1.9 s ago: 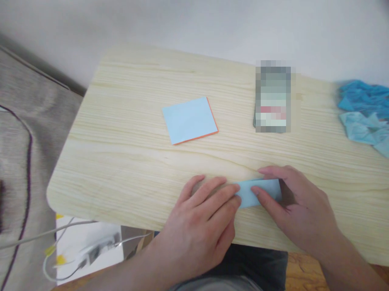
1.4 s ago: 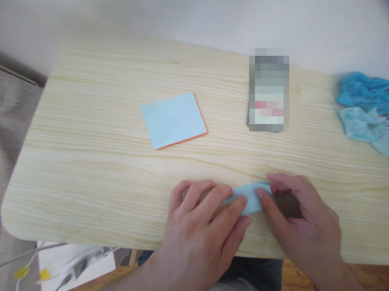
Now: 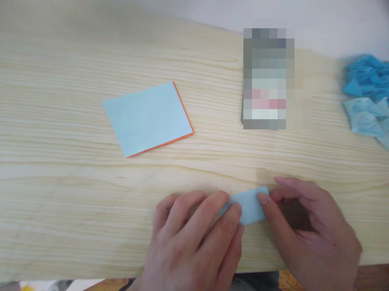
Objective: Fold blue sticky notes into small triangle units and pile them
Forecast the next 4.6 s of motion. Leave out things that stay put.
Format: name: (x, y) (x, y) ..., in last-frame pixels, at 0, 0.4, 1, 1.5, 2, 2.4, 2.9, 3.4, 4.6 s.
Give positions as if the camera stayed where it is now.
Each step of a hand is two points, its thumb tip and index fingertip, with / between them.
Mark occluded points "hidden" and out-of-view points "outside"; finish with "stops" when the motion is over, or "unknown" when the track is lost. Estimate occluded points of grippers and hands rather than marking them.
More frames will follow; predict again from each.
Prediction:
light blue folded sticky note: (243, 207) (243, 206) (242, 208) (245, 210) (249, 211) (251, 213) (250, 217) (263, 236) (298, 279)
left hand: (234, 226)/(241, 213) (234, 226)/(240, 211) (228, 226)/(241, 210) (230, 230)/(241, 214) (237, 236)/(242, 216) (234, 238)/(244, 218) (240, 248)/(246, 223) (253, 266)/(255, 244) outside
right hand: (267, 198)/(278, 180) (268, 198)/(278, 181) (263, 199)/(264, 194) (267, 208)/(267, 194) (253, 216)/(268, 194) (279, 219)/(286, 200) (278, 226)/(273, 211) (286, 243)/(277, 236) outside/(289, 274)

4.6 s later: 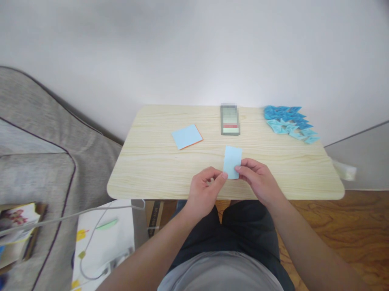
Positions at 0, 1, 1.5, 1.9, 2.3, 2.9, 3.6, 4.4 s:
light blue folded sticky note: (232, 162) (229, 178) (226, 173) stops
left hand: (227, 173)/(227, 180) (219, 184)/(227, 183) (217, 184)/(225, 182) (215, 186)/(223, 182) (215, 184)/(223, 181) (215, 185)/(223, 177) (217, 187)/(223, 181) (217, 187)/(225, 182)
right hand: (236, 168)/(236, 170) (239, 186)/(234, 185) (229, 178)/(228, 178) (223, 172)/(223, 173) (222, 171)/(223, 171) (221, 170)/(222, 172) (225, 169)/(226, 158) (237, 172)/(240, 158)

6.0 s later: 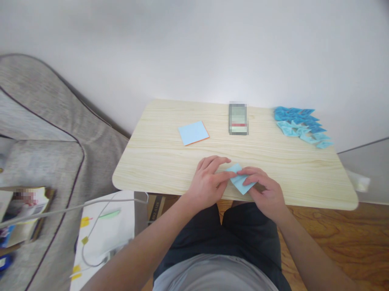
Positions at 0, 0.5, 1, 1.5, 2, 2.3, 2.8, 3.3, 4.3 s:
light blue folded sticky note: (240, 179) (231, 179) (228, 176) (227, 176) (226, 175) (227, 175) (227, 175) (227, 176) (228, 184)
left hand: (225, 178)/(236, 176) (220, 182)/(228, 180) (220, 191)/(229, 187) (221, 190)/(228, 188) (224, 190)/(230, 185) (223, 191)/(231, 186) (224, 191)/(231, 186) (224, 190)/(230, 187) (233, 209)/(237, 194)
right hand: (247, 185)/(244, 187) (242, 188)/(234, 186) (239, 188)/(236, 185) (236, 181)/(238, 180) (235, 180)/(238, 180) (235, 179)/(238, 181) (236, 179)/(238, 177) (240, 183)/(238, 179) (239, 183)/(238, 179)

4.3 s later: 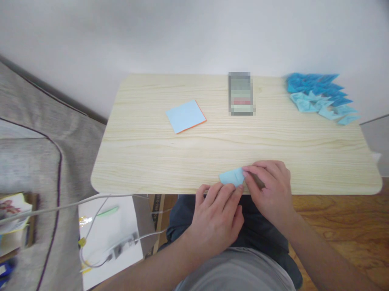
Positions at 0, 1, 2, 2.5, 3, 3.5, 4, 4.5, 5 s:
left hand: (240, 207)/(245, 189) (231, 190)/(234, 188) (232, 180)/(227, 183) (233, 180)/(231, 180) (231, 183)/(233, 180) (231, 183)/(233, 181) (226, 187)/(232, 183) (221, 195)/(230, 184) (218, 196)/(230, 188)
right hand: (246, 174)/(244, 170) (244, 182)/(239, 178) (242, 185)/(241, 181) (242, 186)/(240, 180) (241, 186)/(236, 178) (242, 187)/(236, 178) (241, 189)/(235, 179) (241, 188)/(234, 180) (241, 198)/(235, 181)

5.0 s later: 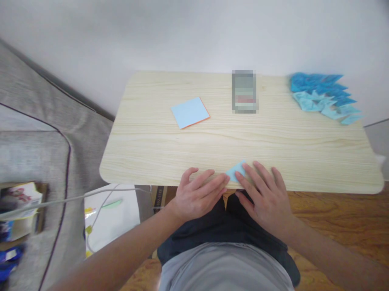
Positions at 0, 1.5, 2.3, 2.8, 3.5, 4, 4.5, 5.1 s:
light blue folded sticky note: (236, 172) (234, 177) (239, 182) (238, 178) (237, 177) (237, 177) (239, 177) (239, 185)
left hand: (219, 190)/(231, 182) (231, 189)/(238, 176) (233, 191)/(235, 189) (232, 184)/(233, 183) (229, 180)/(231, 180) (225, 179)/(231, 180) (224, 183)/(237, 185) (228, 198)/(237, 193)
right hand: (241, 193)/(236, 175) (245, 179)/(239, 182) (249, 191)/(244, 187) (247, 185)/(243, 182) (247, 181)/(244, 180) (240, 180)/(244, 179) (252, 181)/(245, 179) (252, 197)/(243, 189)

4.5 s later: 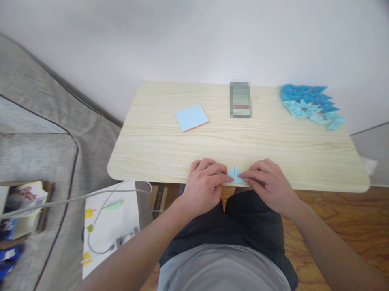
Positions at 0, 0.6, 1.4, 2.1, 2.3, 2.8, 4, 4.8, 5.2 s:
light blue folded sticky note: (235, 175) (235, 183) (240, 175) (231, 164) stops
left hand: (221, 181)/(233, 182) (225, 194)/(233, 189) (223, 171)/(234, 161) (224, 170)/(226, 169) (223, 169)/(224, 169) (224, 167)/(223, 167) (220, 166)/(218, 165) (221, 164)/(218, 165) (222, 164)/(222, 163)
right hand: (247, 178)/(241, 177) (247, 194)/(239, 186) (238, 168)/(238, 168) (238, 173)/(235, 171) (240, 172)/(239, 171) (241, 168)/(243, 168) (240, 168)/(245, 168) (233, 168)/(232, 166) (232, 167)/(232, 167)

